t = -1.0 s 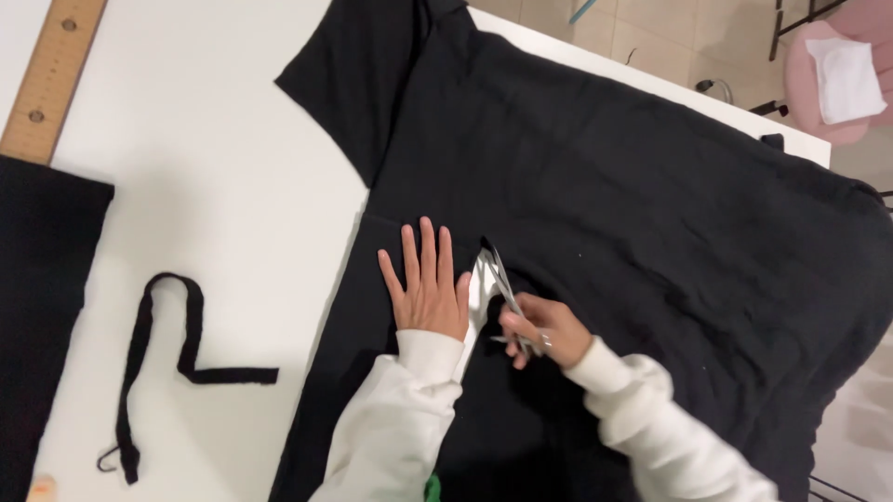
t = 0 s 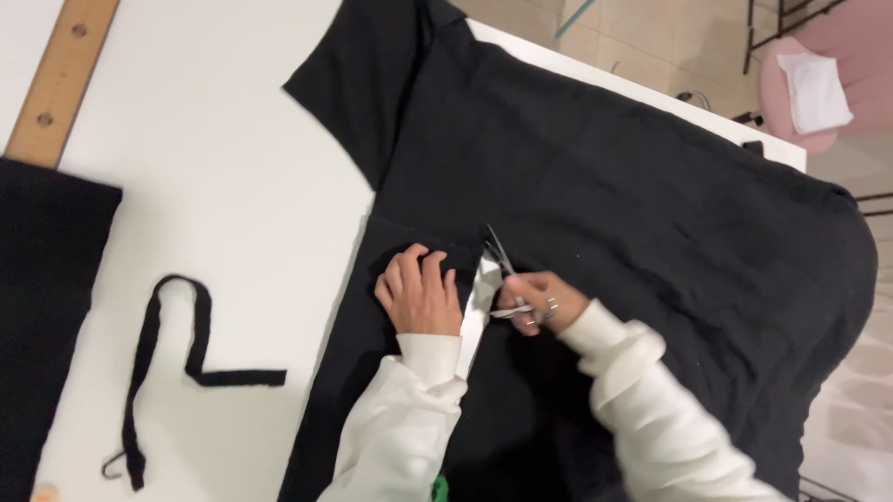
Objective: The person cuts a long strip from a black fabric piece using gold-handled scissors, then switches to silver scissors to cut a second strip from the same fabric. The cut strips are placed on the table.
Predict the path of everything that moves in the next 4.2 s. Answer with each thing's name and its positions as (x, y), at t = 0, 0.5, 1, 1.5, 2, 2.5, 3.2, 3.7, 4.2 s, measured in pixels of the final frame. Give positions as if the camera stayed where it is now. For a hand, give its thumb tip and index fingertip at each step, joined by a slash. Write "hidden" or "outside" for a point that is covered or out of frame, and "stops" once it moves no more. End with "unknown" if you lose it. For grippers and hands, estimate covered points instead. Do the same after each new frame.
silver scissors: (507, 275) (538, 243) (533, 241) (527, 234) (525, 231) (519, 229) (505, 227) (495, 226) (465, 222)
left hand: (452, 274)/(442, 256) (470, 276)/(437, 248) (471, 275)/(434, 248) (471, 272)/(432, 246) (472, 270)/(430, 246) (474, 269)/(432, 247) (476, 272)/(431, 249) stops
right hand: (509, 282)/(511, 310) (547, 277)/(559, 269) (544, 274)/(555, 266) (538, 270)/(552, 259) (532, 269)/(551, 257) (525, 266)/(545, 253) (512, 266)/(529, 252) (500, 264)/(517, 249) (476, 263)/(499, 249)

